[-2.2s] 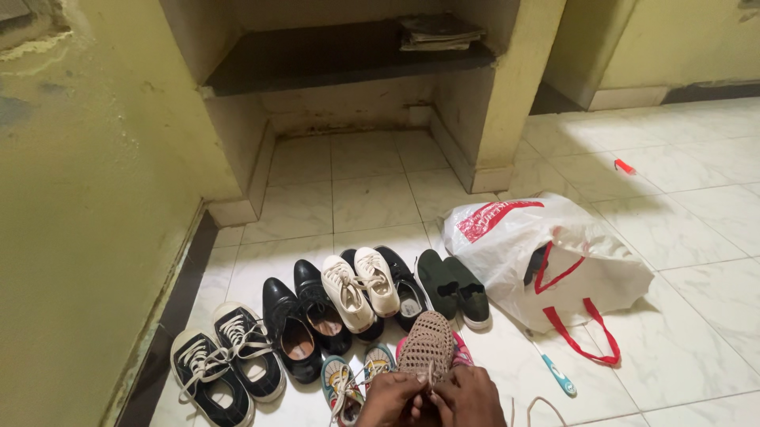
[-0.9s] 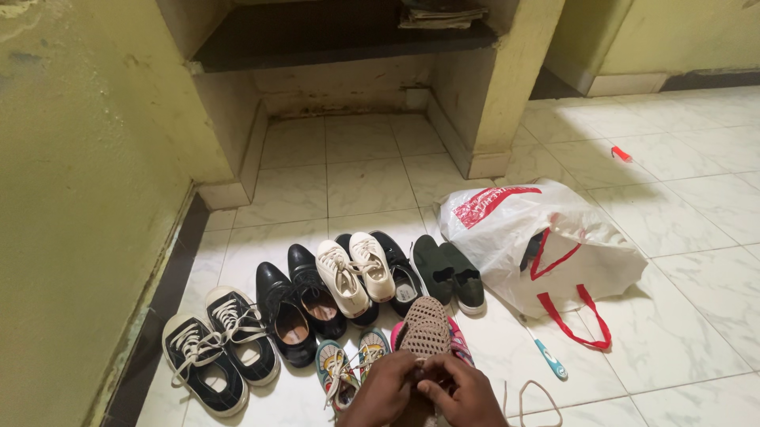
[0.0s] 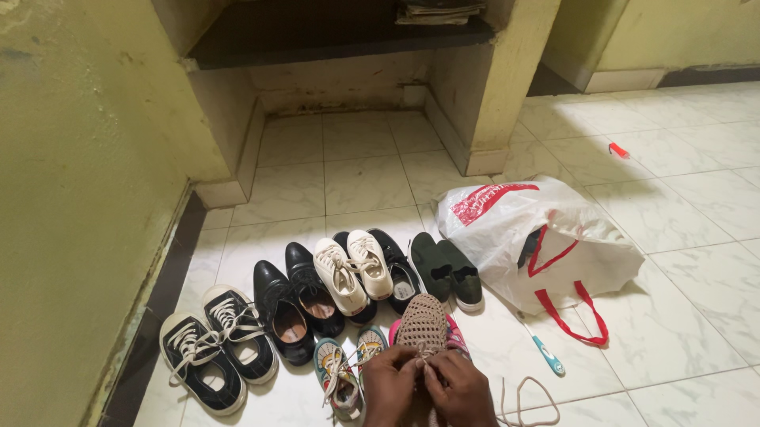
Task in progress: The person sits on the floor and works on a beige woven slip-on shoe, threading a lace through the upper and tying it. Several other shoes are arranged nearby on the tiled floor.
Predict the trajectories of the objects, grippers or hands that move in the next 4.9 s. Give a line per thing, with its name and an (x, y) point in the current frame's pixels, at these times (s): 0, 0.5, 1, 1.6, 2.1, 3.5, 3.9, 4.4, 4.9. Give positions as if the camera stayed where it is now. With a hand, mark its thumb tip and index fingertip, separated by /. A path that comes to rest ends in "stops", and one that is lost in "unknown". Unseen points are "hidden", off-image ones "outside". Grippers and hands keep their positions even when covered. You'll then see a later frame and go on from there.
left hand: (417, 360)/(418, 352) (428, 374)/(428, 358) (414, 368)/(415, 363) (415, 366)/(418, 360) (419, 367)/(420, 371) (420, 369)/(424, 371) (418, 364)/(420, 369) (423, 369)/(424, 367) (409, 364)/(408, 360)
right hand: (428, 371)/(430, 359) (430, 369)/(432, 357) (427, 372)/(429, 360) (427, 374)/(430, 361) (430, 375)/(428, 362) (431, 375)/(438, 371) (420, 385)/(431, 363) (437, 358)/(433, 366) (445, 352)/(441, 359)

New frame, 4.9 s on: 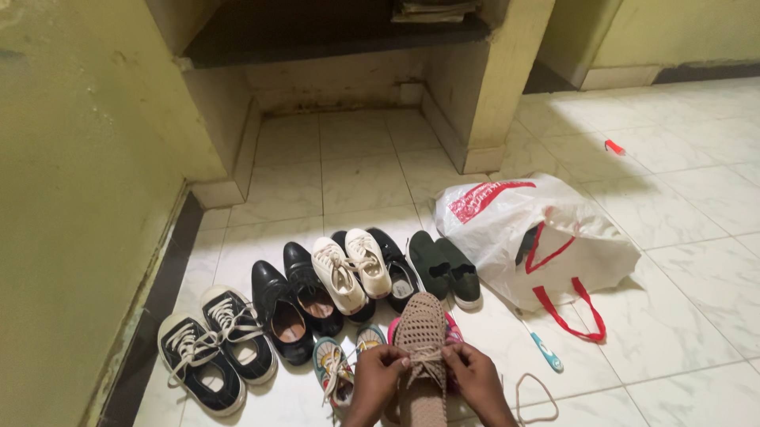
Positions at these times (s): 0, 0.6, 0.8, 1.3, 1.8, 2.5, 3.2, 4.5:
beige woven slip-on shoe: (422, 356) (420, 352) (422, 353) (383, 355) (374, 323) (368, 357) (378, 345) (332, 386)
beige woven slip-on shoe: hidden hidden outside (433, 386) (414, 361) (426, 355) (431, 369) (406, 378)
beige shoelace: (531, 400) (531, 400) (531, 400) (531, 400) (531, 400) (531, 400) (527, 401) (469, 418)
left hand: (408, 364)/(407, 360) (411, 381)/(409, 340) (409, 369)/(413, 341) (395, 381)/(395, 328) (347, 320)/(339, 311) (376, 360)/(372, 365) (410, 364)/(415, 344) (399, 367)/(408, 347)
right hand: (444, 352)/(440, 358) (431, 402)/(443, 343) (438, 401)/(452, 343) (454, 417)/(446, 405) (428, 379)/(421, 368) (424, 408)/(439, 372) (515, 403)/(525, 397) (465, 355)/(463, 338)

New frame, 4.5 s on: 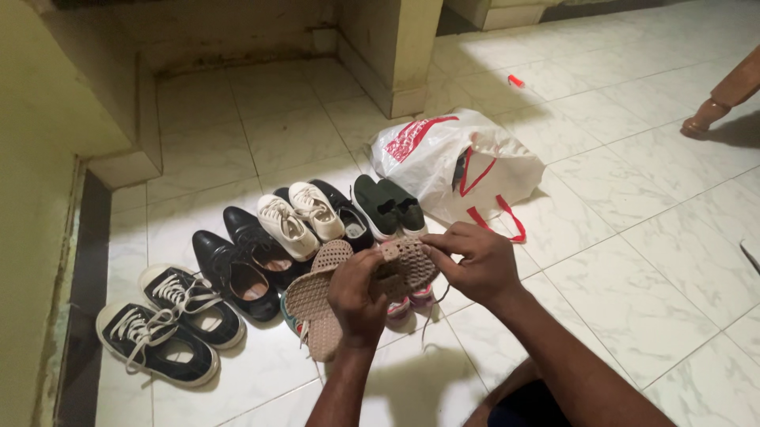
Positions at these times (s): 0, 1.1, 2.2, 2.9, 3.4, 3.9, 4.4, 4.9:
beige woven slip-on shoe: (382, 275) (382, 289) (363, 297) (367, 289) (365, 286) (385, 280) (362, 290) (368, 291)
beige shoelace: (437, 297) (401, 281) (371, 269) (382, 266) (450, 253) (396, 280) (400, 278) (393, 279)
left hand: (371, 276)/(377, 255) (379, 264)/(382, 253) (380, 278)/(368, 261) (348, 270)/(332, 262) (328, 258)/(312, 256) (378, 303)/(375, 294) (399, 336)/(389, 325) (349, 310)/(346, 305)
right hand: (427, 250)/(423, 237) (423, 283)/(397, 259) (399, 280)/(367, 260) (402, 269)/(395, 258) (516, 243)/(505, 246) (404, 276)/(400, 252) (393, 270)/(390, 258) (395, 265)/(394, 250)

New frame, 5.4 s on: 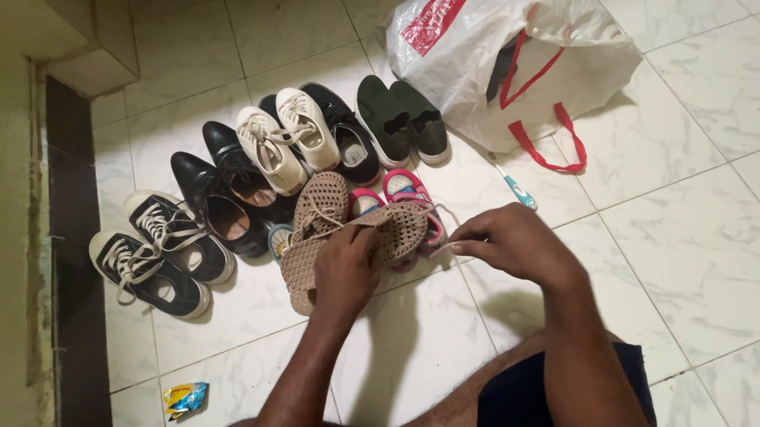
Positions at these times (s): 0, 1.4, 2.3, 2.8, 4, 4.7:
beige woven slip-on shoe: (362, 246) (365, 244) (386, 248) (392, 241) (396, 258) (384, 265)
beige shoelace: (404, 219) (371, 232) (378, 233) (386, 239) (371, 287) (373, 267)
left hand: (376, 249)/(375, 236) (377, 247)/(374, 235) (372, 245)/(383, 246) (382, 245)/(381, 239) (332, 296)/(326, 271) (361, 266)/(352, 245)
right hand: (460, 252)/(457, 242) (393, 245)/(397, 240) (404, 243)/(396, 233) (394, 251)/(389, 225) (408, 273)/(432, 203) (382, 291)/(377, 262)

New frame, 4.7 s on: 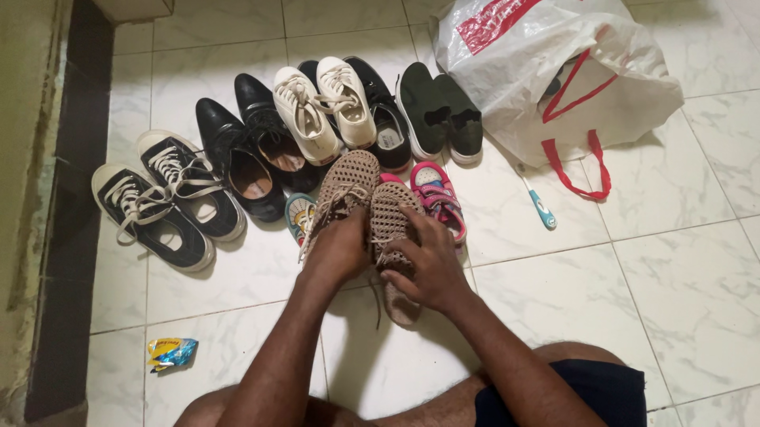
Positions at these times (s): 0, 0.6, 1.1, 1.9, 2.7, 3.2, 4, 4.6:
beige woven slip-on shoe: (394, 249) (401, 254) (400, 263) (395, 282) (409, 295) (427, 297) (427, 336) (439, 340)
beige shoelace: (382, 249) (390, 249) (394, 250) (397, 252) (411, 286) (438, 271) (432, 299) (448, 294)
left hand: (370, 247)/(364, 224) (376, 248)/(377, 229) (378, 244)/(366, 222) (395, 226)/(382, 226) (390, 291)/(384, 257) (401, 314)/(383, 292) (386, 309)/(375, 308) (427, 283)/(419, 273)
right hand: (388, 274)/(390, 245) (395, 262)/(418, 248) (420, 254)/(427, 237) (415, 246)/(418, 237) (454, 254)/(448, 238) (482, 241)/(472, 229) (488, 254)/(480, 239) (486, 272)/(479, 261)

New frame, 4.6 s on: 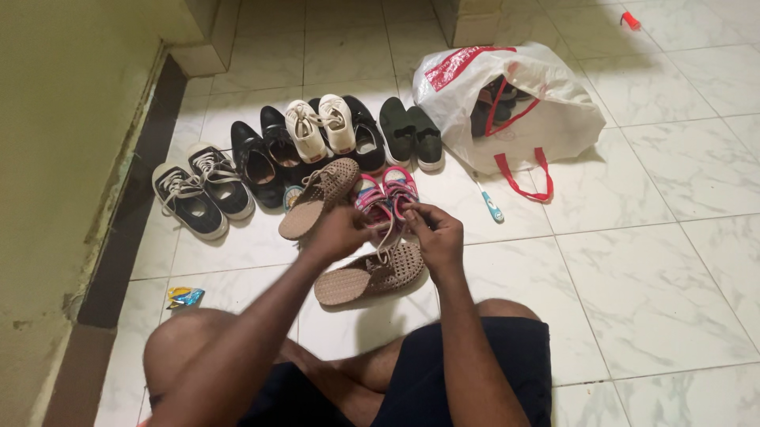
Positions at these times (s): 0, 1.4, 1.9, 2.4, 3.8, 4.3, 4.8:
beige woven slip-on shoe: (373, 273) (373, 273) (373, 273) (361, 262) (380, 264) (372, 275) (372, 275)
beige shoelace: (387, 240) (395, 229) (393, 236) (379, 226) (382, 228) (377, 235) (372, 236)
left hand: (375, 235)/(371, 230) (398, 204)/(401, 198) (401, 201)/(408, 198) (372, 171)/(385, 174) (372, 204)/(379, 202) (370, 200)/(377, 203) (368, 210)/(375, 203)
right hand: (409, 214)/(406, 208) (407, 211)/(404, 204) (400, 213)/(400, 208) (348, 249)/(371, 232) (368, 259)/(381, 233) (391, 226)/(386, 218) (387, 227)/(382, 223)

